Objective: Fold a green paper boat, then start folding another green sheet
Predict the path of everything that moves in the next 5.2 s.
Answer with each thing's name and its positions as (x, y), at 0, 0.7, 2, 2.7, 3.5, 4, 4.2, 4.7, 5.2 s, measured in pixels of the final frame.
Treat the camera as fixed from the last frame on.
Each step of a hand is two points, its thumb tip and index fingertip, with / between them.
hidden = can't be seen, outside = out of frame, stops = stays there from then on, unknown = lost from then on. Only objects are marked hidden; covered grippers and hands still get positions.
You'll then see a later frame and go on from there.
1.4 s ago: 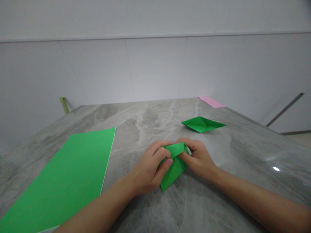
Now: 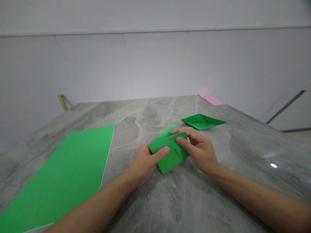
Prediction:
green paper folded into a square: (170, 151) (162, 140) (167, 151) (164, 161) (166, 162) (170, 150) (170, 144) (168, 139) (170, 134)
left hand: (169, 146)/(171, 143) (161, 136)/(165, 135) (166, 144)/(167, 145) (161, 138)/(156, 152) (169, 156)/(167, 157) (168, 153)/(166, 154) (163, 142)/(162, 143) (155, 134)/(158, 139) (168, 150)/(169, 150)
right hand: (176, 137)/(176, 137) (171, 142)/(172, 146) (174, 141)/(171, 144) (170, 145)/(170, 146) (170, 147)/(171, 149) (173, 140)/(175, 143) (176, 135)/(178, 138) stops

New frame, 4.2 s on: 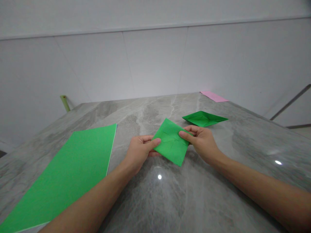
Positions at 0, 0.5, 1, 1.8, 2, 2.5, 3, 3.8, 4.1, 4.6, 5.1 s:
green paper folded into a square: (172, 142) (170, 137) (171, 132) (174, 129) (171, 132) (165, 140) (165, 141) (164, 152) stops
left hand: (164, 140)/(164, 141) (156, 132)/(159, 137) (170, 148)/(171, 148) (164, 143)/(163, 147) (166, 139)/(167, 143) (159, 133)/(160, 137) (149, 127)/(151, 135) (148, 130)/(144, 143) (145, 128)/(142, 142) (133, 118)/(141, 129) (165, 141)/(167, 145)
right hand: (178, 133)/(179, 135) (179, 131)/(181, 136) (179, 132)/(180, 135) (180, 130)/(182, 134) (179, 133)/(179, 136) (173, 141)/(174, 144) (172, 142)/(175, 146) (172, 154)/(186, 170) (173, 152)/(188, 170) (175, 150)/(190, 169) (172, 152)/(183, 166)

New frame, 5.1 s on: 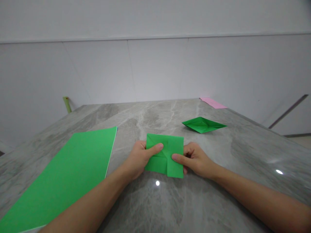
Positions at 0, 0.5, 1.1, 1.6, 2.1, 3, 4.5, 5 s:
green paper folded into a square: (165, 155) (165, 160) (169, 136) (166, 138) (165, 140) (165, 137) (167, 159) (170, 167)
left hand: (165, 146)/(166, 150) (151, 138)/(150, 149) (170, 147)/(167, 163) (158, 141)/(158, 147) (166, 149)/(165, 149) (165, 144)/(165, 155) (165, 149)/(164, 152) (169, 156)/(166, 163)
right hand: (172, 157)/(182, 172) (170, 164)/(182, 176) (171, 146)/(177, 160) (170, 148)/(179, 162) (170, 152)/(171, 161) (169, 153)/(169, 165) (172, 155)/(171, 162) (171, 152)/(174, 164)

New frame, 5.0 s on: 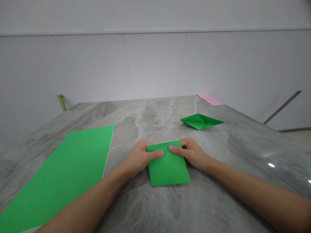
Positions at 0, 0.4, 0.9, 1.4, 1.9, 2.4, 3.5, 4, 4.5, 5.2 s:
green paper folded into a square: (168, 164) (169, 168) (171, 170) (169, 166) (170, 165) (165, 158) (155, 130) (153, 133) (157, 139) (164, 161)
left hand: (167, 153)/(164, 159) (164, 150)/(155, 163) (163, 152)/(153, 166) (160, 150)/(149, 162) (158, 150)/(148, 159) (154, 145)/(144, 154) (155, 132)/(156, 131) (156, 136)/(155, 135) (159, 142)/(157, 142) (164, 154)/(163, 161)
right hand: (169, 149)/(172, 160) (171, 143)/(174, 160) (171, 145)/(174, 160) (165, 161)/(166, 161) (165, 161)/(166, 160) (167, 159)/(168, 161) (171, 137)/(172, 144) (168, 149)/(172, 152) (170, 145)/(175, 151) (170, 152)/(182, 159)

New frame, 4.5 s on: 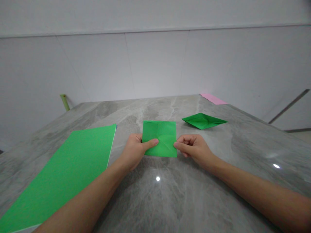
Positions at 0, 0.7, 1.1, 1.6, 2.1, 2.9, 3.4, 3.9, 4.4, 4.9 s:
green paper folded into a square: (159, 138) (167, 161) (172, 172) (173, 170) (171, 169) (169, 173) (168, 166) (165, 162) (171, 169) (170, 155)
left hand: (161, 141)/(159, 141) (166, 154)/(165, 160) (171, 155)/(162, 164) (168, 149)/(162, 161) (163, 144)/(163, 154) (169, 151)/(169, 158) (164, 146)/(160, 157) (161, 141)/(155, 154) (171, 152)/(165, 163) (168, 146)/(166, 147)
right hand: (172, 144)/(178, 151) (173, 152)/(185, 158) (170, 150)/(178, 159) (172, 149)/(178, 160) (171, 148)/(180, 159) (170, 155)/(172, 161) (170, 152)/(175, 159) (171, 149)/(178, 156) (169, 157)/(171, 163) (168, 154)/(167, 151)

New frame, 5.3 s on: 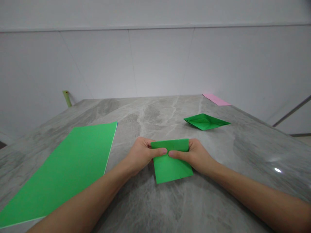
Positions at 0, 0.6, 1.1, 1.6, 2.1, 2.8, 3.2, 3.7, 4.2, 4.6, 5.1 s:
green paper folded into a square: (172, 161) (171, 159) (166, 165) (165, 168) (166, 175) (167, 167) (160, 145) (164, 134) (168, 134) (167, 137) (167, 134)
left hand: (171, 152)/(167, 155) (163, 143)/(161, 153) (161, 141)/(155, 152) (166, 149)/(161, 156) (167, 152)/(165, 161) (170, 159)/(169, 159) (161, 139)/(159, 140) (168, 145)/(169, 152) (169, 147)/(166, 166) (169, 149)/(160, 168) (164, 139)/(166, 143)
right hand: (168, 155)/(167, 153) (172, 143)/(178, 154) (171, 150)/(180, 163) (171, 153)/(182, 165) (169, 159)/(184, 166) (169, 152)/(178, 160) (167, 153)/(177, 159) (171, 144)/(172, 149) (168, 155)/(167, 155) (173, 144)/(176, 147) (174, 144)/(172, 144)

